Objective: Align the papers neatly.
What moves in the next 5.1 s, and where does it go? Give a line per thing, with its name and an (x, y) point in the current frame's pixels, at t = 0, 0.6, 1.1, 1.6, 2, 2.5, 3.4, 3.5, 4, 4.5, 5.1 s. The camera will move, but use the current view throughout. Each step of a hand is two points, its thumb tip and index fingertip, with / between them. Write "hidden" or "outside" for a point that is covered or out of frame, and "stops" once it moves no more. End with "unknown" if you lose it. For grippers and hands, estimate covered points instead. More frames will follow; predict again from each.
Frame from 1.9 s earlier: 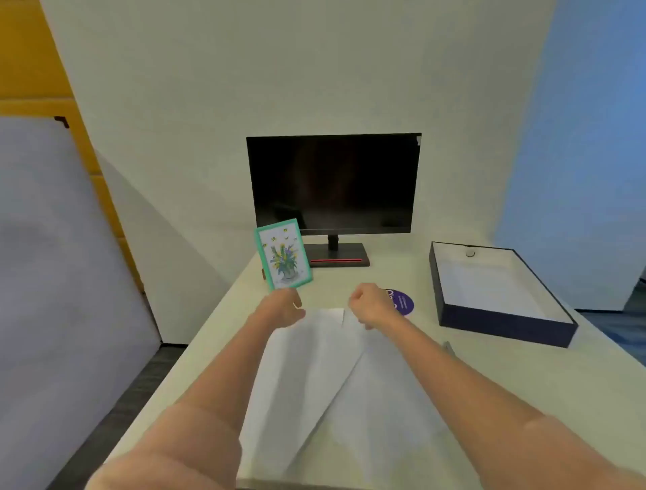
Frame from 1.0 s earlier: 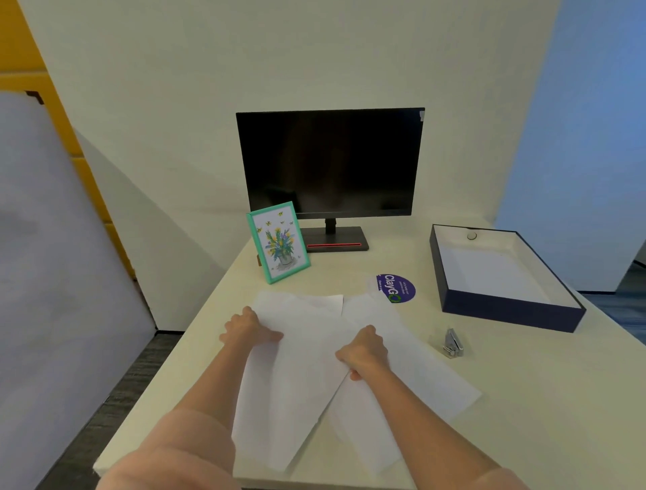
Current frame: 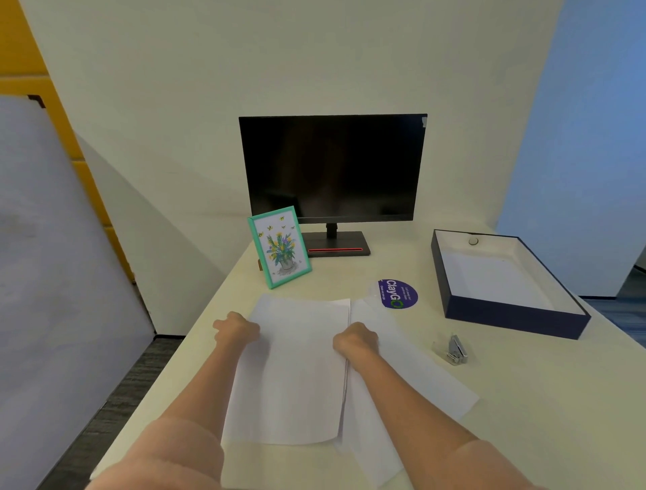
stack of white papers: (295, 371) (312, 352) (364, 377) (368, 386) (365, 386) (366, 367) (352, 352) (340, 328) (346, 278) (347, 273) (344, 293)
left hand: (251, 334)/(236, 327) (256, 314)/(261, 316) (302, 340)/(277, 330) (315, 346)/(282, 329) (317, 338)/(278, 324) (304, 318)/(288, 317) (294, 300)/(289, 302) (287, 275)/(282, 275) (297, 230)/(275, 205) (287, 222)/(297, 181) (296, 250)/(257, 208)
right hand: (340, 342)/(347, 340) (347, 332)/(350, 329) (385, 342)/(394, 328) (377, 347)/(398, 329) (377, 350)/(395, 326) (395, 324)/(394, 324) (385, 305)/(381, 301) (384, 291)/(382, 286) (391, 235)/(403, 211) (402, 209)/(383, 179) (399, 234)/(386, 195)

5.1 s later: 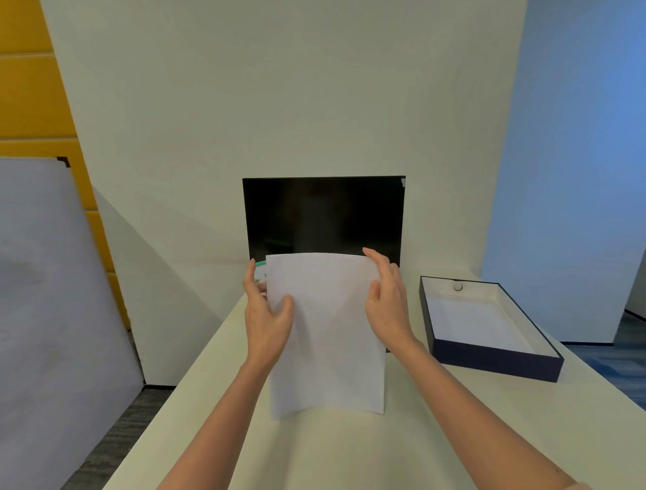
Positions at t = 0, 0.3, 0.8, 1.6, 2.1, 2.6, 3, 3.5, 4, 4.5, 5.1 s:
stack of white papers: (327, 333) (317, 321) (342, 357) (340, 370) (337, 372) (345, 335) (344, 362) (342, 361) (340, 356) (336, 418) (342, 438)
left hand: (288, 296)/(255, 260) (294, 284)/(293, 263) (290, 300)/(275, 293) (268, 339)/(272, 308) (276, 353)/(266, 335) (337, 263)/(335, 256) (298, 291)/(276, 258) (280, 288)/(276, 257) (274, 259)/(274, 240) (277, 340)/(285, 325) (287, 365)/(275, 347)
right hand: (377, 281)/(365, 248) (379, 272)/(368, 252) (404, 318)/(395, 304) (422, 338)/(407, 310) (425, 333)/(409, 327) (363, 289)/(355, 276) (386, 325)/(388, 304) (407, 294)/(397, 272) (406, 270)/(393, 249) (377, 343)/(369, 328) (381, 372)/(376, 340)

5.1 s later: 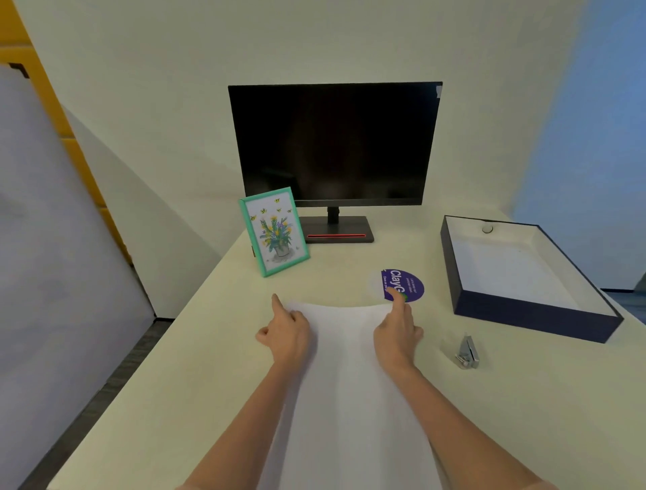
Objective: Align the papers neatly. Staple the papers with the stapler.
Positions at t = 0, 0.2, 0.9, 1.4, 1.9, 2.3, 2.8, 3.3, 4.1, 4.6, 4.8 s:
stack of white papers: (348, 394) (350, 393) (349, 399) (349, 398) (355, 401) (356, 390) stops
small silver stapler: (467, 353) (467, 353) (467, 353) (467, 353) (406, 313) (357, 281) (313, 288) (307, 297) (296, 304) stops
left hand: (286, 315)/(273, 294) (283, 316)/(285, 309) (291, 307)/(299, 299) (285, 313)/(287, 312) (284, 312)/(288, 314) (278, 311)/(291, 314) (277, 312)/(291, 316) (278, 312)/(290, 313) (279, 313)/(285, 307) stops
right hand: (395, 325)/(391, 289) (397, 325)/(390, 292) (393, 316)/(380, 302) (388, 308)/(395, 283) (452, 353)/(452, 340) (343, 263)/(351, 270) (314, 294)/(307, 281) (301, 299)/(299, 291) (286, 299)/(292, 294) stops

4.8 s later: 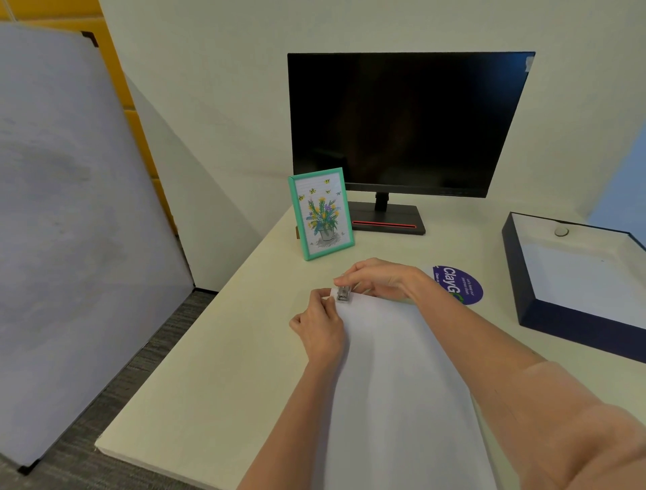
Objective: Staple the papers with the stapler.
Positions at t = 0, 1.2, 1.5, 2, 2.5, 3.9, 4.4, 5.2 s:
stack of white papers: (401, 388) (397, 398) (397, 400) (397, 399) (397, 398) (396, 400) stops
small silver stapler: (344, 292) (387, 302) (387, 302) (388, 300) (387, 301) (387, 305) (389, 305) (429, 311)
left hand: (322, 300)/(328, 294) (322, 302)/(329, 294) (322, 301)/(330, 293) (322, 301)/(329, 293) (322, 301)/(330, 294) (339, 302)/(328, 284) stops
right hand: (331, 286)/(339, 284) (377, 291)/(381, 292) (376, 292)/(382, 291) (377, 286)/(383, 293) (377, 290)/(383, 292) (376, 299)/(382, 293) (376, 294)/(381, 291) (415, 300)/(420, 299)

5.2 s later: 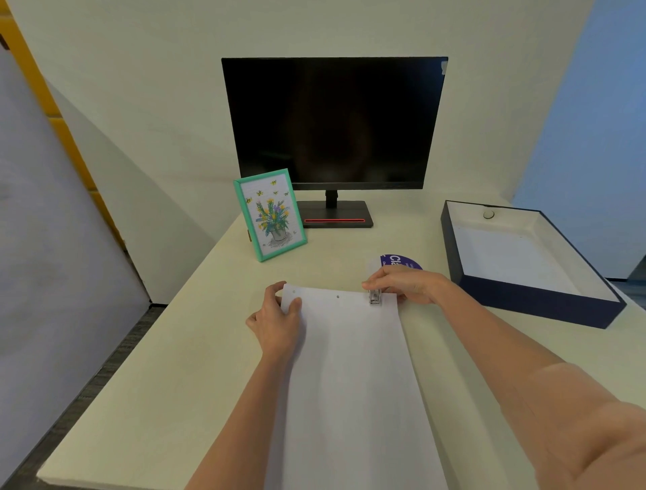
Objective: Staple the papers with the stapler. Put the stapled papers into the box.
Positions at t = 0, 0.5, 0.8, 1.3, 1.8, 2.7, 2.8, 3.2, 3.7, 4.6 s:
stack of white papers: (348, 384) (349, 385) (349, 385) (349, 384) (349, 385) (347, 383) (347, 382) (346, 371) (350, 327) (348, 272)
small silver stapler: (376, 296) (380, 297) (380, 298) (379, 298) (380, 298) (393, 278) (414, 285) hidden hidden (448, 330)
left hand: (292, 298)/(284, 284) (292, 298)/(283, 284) (292, 298)/(283, 284) (293, 298)/(284, 284) (292, 298)/(284, 284) (293, 299)/(284, 285) (293, 298)/(283, 285) (295, 288)/(294, 290) (286, 213)/(282, 202) (291, 247)/(283, 212)
right hand: (362, 288)/(367, 287) (367, 291)/(372, 289) (367, 292)/(374, 291) (364, 288)/(374, 289) (365, 292)/(374, 288) (385, 260)/(393, 272) (401, 261)/(412, 280) (415, 301)/(428, 294) (408, 268)/(396, 259) (434, 207)/(485, 102)

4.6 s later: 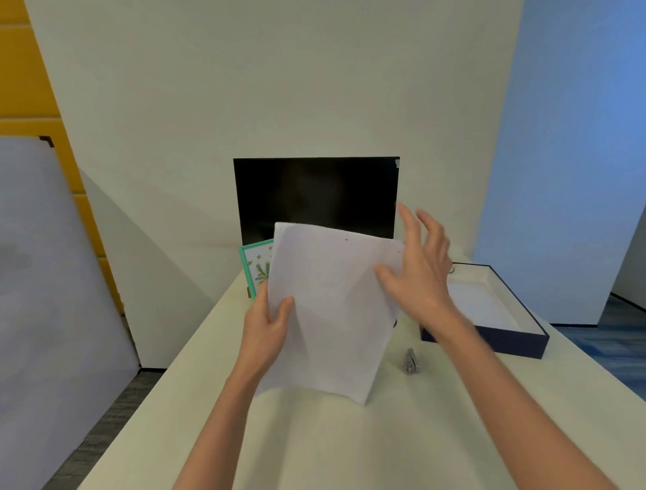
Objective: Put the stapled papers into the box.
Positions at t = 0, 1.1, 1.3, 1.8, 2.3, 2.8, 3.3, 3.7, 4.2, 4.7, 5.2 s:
stack of white papers: (328, 311) (330, 343) (330, 342) (335, 350) (340, 292) (325, 320) (343, 307) (452, 287) (471, 290) (468, 304) (457, 300)
left hand: (289, 296)/(282, 272) (265, 308)/(236, 266) (257, 308)/(265, 280) (336, 299)/(322, 254) (326, 249)/(323, 238) (285, 300)/(277, 285) (308, 307)/(300, 294) (406, 295)/(398, 274) (426, 293)/(436, 294) (429, 304)/(429, 303) (404, 272)/(400, 270)
right hand: (380, 266)/(401, 206) (391, 310)/(415, 270) (401, 303)/(392, 280) (404, 298)/(392, 295) (395, 296)/(411, 278) (365, 322)/(363, 302) (386, 330)/(383, 316) (497, 307)/(491, 296) (514, 299)/(513, 291) (508, 315)/(504, 311) (453, 281)/(449, 283)

